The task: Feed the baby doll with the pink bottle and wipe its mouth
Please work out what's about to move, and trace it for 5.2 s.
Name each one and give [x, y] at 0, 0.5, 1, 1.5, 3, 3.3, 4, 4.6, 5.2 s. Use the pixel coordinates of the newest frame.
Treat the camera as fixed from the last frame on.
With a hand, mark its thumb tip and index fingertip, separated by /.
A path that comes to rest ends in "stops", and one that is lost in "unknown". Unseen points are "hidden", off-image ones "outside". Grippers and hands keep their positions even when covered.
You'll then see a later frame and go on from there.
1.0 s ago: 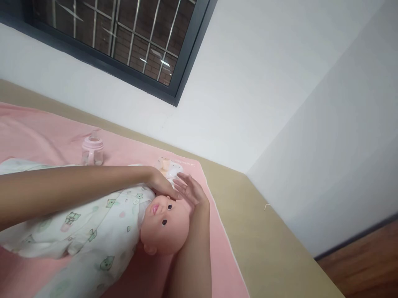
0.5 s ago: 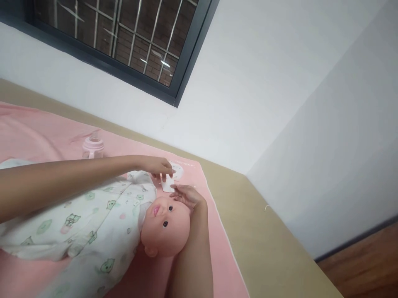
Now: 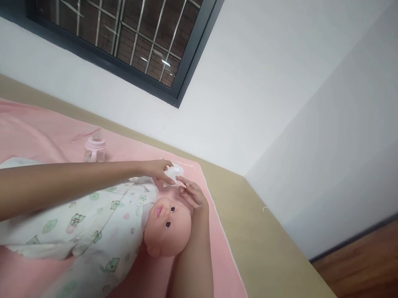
white folded wipe: [165, 178] [159, 170] [143, 204] [146, 214] [150, 206] [151, 207] [152, 208] [152, 215] [153, 214]
right hand: [186, 185]/[178, 179] [189, 178]/[187, 171] [182, 177]/[180, 172] [181, 177]/[178, 174] stops

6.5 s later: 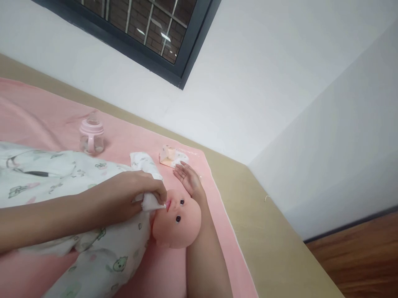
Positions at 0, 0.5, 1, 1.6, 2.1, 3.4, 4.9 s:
white folded wipe: [152, 202] [156, 198] [159, 198] [161, 202] [160, 206] [151, 208] [156, 200]
left hand: [139, 197]/[160, 205] [143, 194]/[161, 200] [149, 192]/[166, 199] [151, 197]/[168, 204] [152, 199]/[169, 208] [146, 203]/[158, 214] [144, 191]/[163, 202]

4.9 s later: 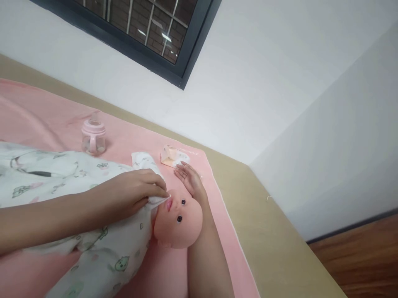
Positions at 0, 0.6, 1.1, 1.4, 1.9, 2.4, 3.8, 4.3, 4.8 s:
white folded wipe: [157, 200] [160, 205] [161, 208] [161, 207] [161, 192] hidden [177, 175] stops
pink baby bottle: [94, 136] [94, 136] [94, 136] [94, 136] [94, 136] [94, 136] [91, 133] [93, 133] [107, 122]
left hand: [145, 190]/[164, 201] [153, 194]/[169, 206] [152, 195]/[169, 207] [149, 194]/[170, 205] [152, 182]/[168, 181] unknown
right hand: [184, 166]/[182, 163] [184, 166]/[182, 163] [184, 166]/[182, 163] [184, 166]/[182, 163] [185, 164]/[183, 162] [166, 178]/[154, 173] [199, 167]/[199, 165] [196, 177]/[203, 170] unknown

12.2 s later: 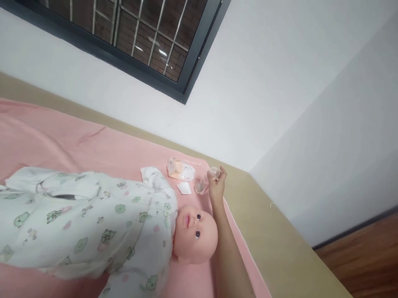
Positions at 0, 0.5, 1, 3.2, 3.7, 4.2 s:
pink baby bottle: [205, 182] [205, 182] [205, 179] [115, 157] stops
clear bottle cap: [214, 174] [214, 174] [216, 168] [204, 186] [204, 187] hidden
right hand: [210, 173]/[221, 167] [206, 178]/[218, 169] [207, 173]/[218, 164] [200, 189]/[211, 181] [198, 185]/[211, 181] [207, 182]/[212, 181]

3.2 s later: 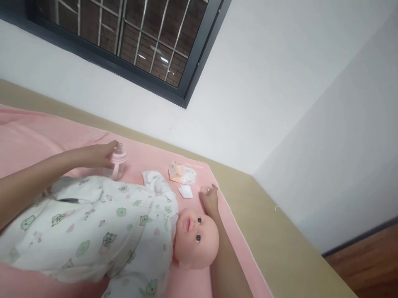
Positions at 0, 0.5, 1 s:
left hand: [115, 160]/[119, 153] [132, 148]/[131, 130] [204, 211]/[195, 214]
right hand: [202, 193]/[213, 185] [200, 188]/[213, 184] [208, 185]/[214, 184]

